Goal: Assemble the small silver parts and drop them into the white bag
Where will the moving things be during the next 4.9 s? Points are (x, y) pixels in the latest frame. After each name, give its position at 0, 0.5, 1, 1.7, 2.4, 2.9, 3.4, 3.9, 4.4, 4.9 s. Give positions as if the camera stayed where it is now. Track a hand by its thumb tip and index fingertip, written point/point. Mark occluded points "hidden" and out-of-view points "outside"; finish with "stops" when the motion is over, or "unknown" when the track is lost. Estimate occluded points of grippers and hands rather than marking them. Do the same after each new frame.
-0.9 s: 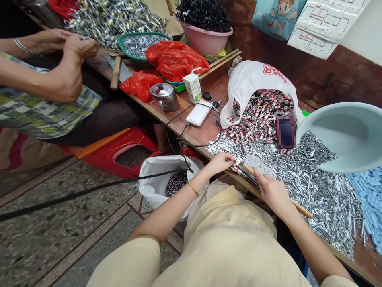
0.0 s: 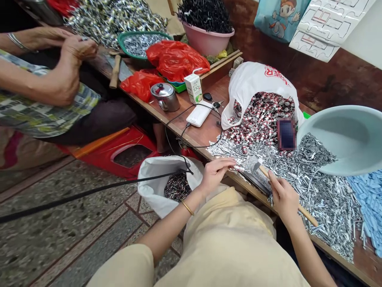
red-and-white patterned metal piece: (236, 167) (179, 185) hidden hidden hidden hidden hidden hidden hidden hidden
red-and-white patterned metal piece: hidden hidden (248, 140) (239, 163) (237, 163) (238, 166) (242, 168) (241, 167) (247, 168) (250, 174)
flat silver metal part: hidden hidden hidden (297, 168) (243, 163) (241, 166) (244, 167) (243, 167) (244, 167) (249, 174)
left hand: (230, 165)/(237, 166) (191, 181)/(194, 177) (247, 148)/(248, 150) (236, 163)/(240, 160) (239, 165)/(236, 164) (237, 163)/(237, 165) (240, 171)/(240, 167) (240, 170)/(241, 165) (241, 168)/(243, 169) (245, 176)/(249, 178)
right hand: (274, 184)/(268, 172) (277, 188)/(274, 177) (277, 185)/(271, 178) (298, 168)/(295, 168) (245, 164)/(242, 167) (244, 170)/(240, 173) (247, 166)/(242, 169) (247, 167)/(242, 171) (248, 169)/(246, 166) (253, 178)/(249, 176)

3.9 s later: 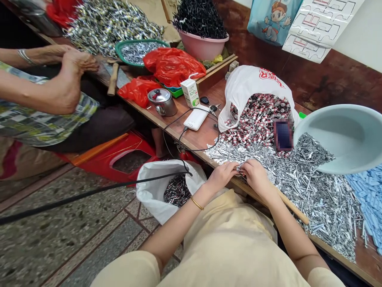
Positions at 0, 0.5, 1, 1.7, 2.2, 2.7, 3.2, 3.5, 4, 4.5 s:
red-and-white patterned metal piece: (239, 169) (244, 170) (248, 176) (234, 171) stops
flat silver metal part: (241, 168) (242, 169) (246, 176) hidden hidden hidden hidden hidden hidden hidden
small silver pin: hidden hidden hidden (295, 173) (293, 171) (250, 164) (242, 161) (235, 166) hidden hidden
left hand: (238, 171)/(239, 167) (239, 169)/(240, 170) (242, 178)/(247, 180) (232, 168)/(231, 170) (230, 166)/(228, 167) (231, 166)/(229, 167) (231, 167)/(231, 168) (231, 167)/(231, 169) (231, 167)/(230, 168) (233, 168)/(233, 168)
right hand: (245, 169)/(240, 173) (246, 171)/(244, 168) (250, 179)/(246, 177) (294, 173)/(290, 174) (291, 172)/(290, 170) (250, 165)/(250, 164) (241, 161)/(241, 162) (243, 167)/(235, 170) (239, 166)/(234, 165) (240, 164)/(233, 160)

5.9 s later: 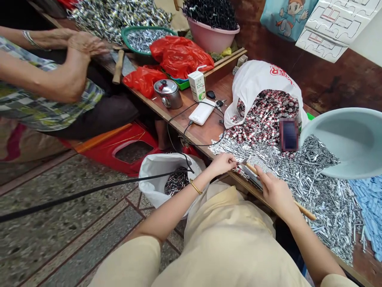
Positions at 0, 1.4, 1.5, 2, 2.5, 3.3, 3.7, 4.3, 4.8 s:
wooden-handled hammer: (276, 190) (293, 187) stops
red-and-white patterned metal piece: (238, 167) (245, 164) (244, 164) (249, 168) (250, 169) (250, 169) (249, 169) (253, 174) (252, 172)
flat silver metal part: hidden hidden (291, 168) (292, 170) (253, 168) hidden hidden (251, 173) (253, 172)
left hand: (235, 164)/(235, 166) (245, 166)/(246, 165) (247, 167)/(247, 165) (246, 169)/(249, 168) (244, 169)/(247, 168) (245, 169)/(249, 169) (243, 169)/(248, 169) (248, 175)/(251, 178) (248, 174)/(251, 173)
right hand: (260, 179)/(252, 166) (294, 171)/(289, 169) (295, 169)/(292, 170) (292, 170)/(290, 171) (253, 168)/(249, 168) (251, 170)/(248, 168) (249, 170)/(247, 167) (262, 174)/(252, 173) (261, 174)/(252, 172)

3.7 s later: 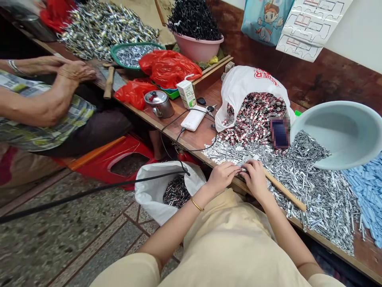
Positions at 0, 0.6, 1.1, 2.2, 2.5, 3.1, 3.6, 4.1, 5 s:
red-and-white patterned metal piece: (243, 170) (245, 174) (244, 173) (230, 168) (231, 168) (232, 170) stops
small silver pin: hidden hidden hidden (290, 161) (289, 162) (235, 163) (244, 157) hidden hidden
small silver pin: hidden hidden hidden hidden hidden hidden hidden (287, 167) (265, 164)
left hand: (236, 170)/(241, 170) (240, 175)/(244, 178) (240, 174)/(244, 173) (231, 163)/(228, 166) stops
right hand: (243, 171)/(241, 168) (253, 173)/(244, 173) (253, 173)/(245, 172) (287, 160)/(288, 161) (288, 163)/(289, 162) (237, 165)/(234, 166) (249, 158)/(245, 160) (287, 167)/(285, 168) (265, 165)/(264, 164)

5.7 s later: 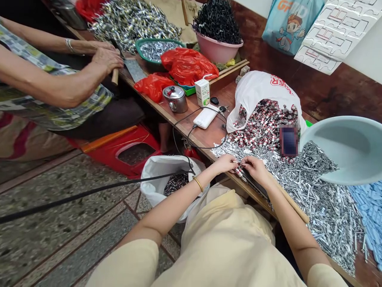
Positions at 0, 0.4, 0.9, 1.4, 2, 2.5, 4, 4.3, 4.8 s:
wooden-handled hammer: (285, 195) (285, 195) (285, 195) (285, 195) (293, 192) (277, 192) (280, 193) (291, 191) (289, 192)
red-and-white patterned metal piece: (239, 171) (239, 172) (239, 171) (240, 171) (239, 173) (239, 173) (242, 173) (250, 166) (249, 171)
left hand: (238, 167)/(235, 168) (239, 167)/(236, 168) (237, 166)/(236, 167) (239, 166)/(235, 167) (238, 166)/(236, 168) (238, 166)/(237, 168) (238, 168)/(241, 167) (243, 165)/(247, 165) (249, 169)/(249, 169)
right hand: (244, 165)/(241, 166) (243, 165)/(240, 166) (243, 167)/(241, 161) (242, 165)/(242, 162) (276, 179)/(273, 179) (261, 182)/(254, 170) (264, 183)/(257, 173) (278, 183)/(272, 172) (296, 178)/(294, 178)

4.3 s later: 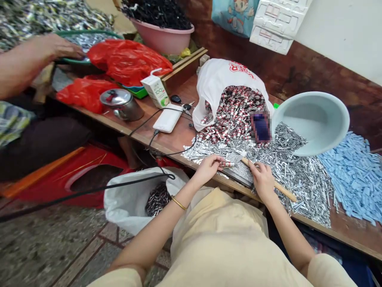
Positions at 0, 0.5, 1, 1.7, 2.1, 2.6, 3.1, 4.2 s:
red-and-white patterned metal piece: (226, 164) (226, 169) (229, 169) (226, 168) (232, 174) (230, 180) (237, 178) (216, 172)
flat silver metal part: hidden (273, 163) (254, 162) (228, 167) (233, 172) (231, 180) (239, 177) hidden
left hand: (219, 165)/(223, 164) (225, 168)/(226, 168) (225, 170)/(226, 166) (223, 169)/(224, 170) (226, 174)/(228, 177) (227, 181)/(229, 187) (235, 177)/(236, 177) (212, 168)/(211, 169)
right hand: (257, 173)/(250, 164) (274, 163)/(273, 164) (255, 161)/(250, 159) (230, 168)/(226, 167) (235, 171)/(231, 170) (233, 184)/(229, 182) (241, 177)/(238, 177) (236, 164)/(227, 170)

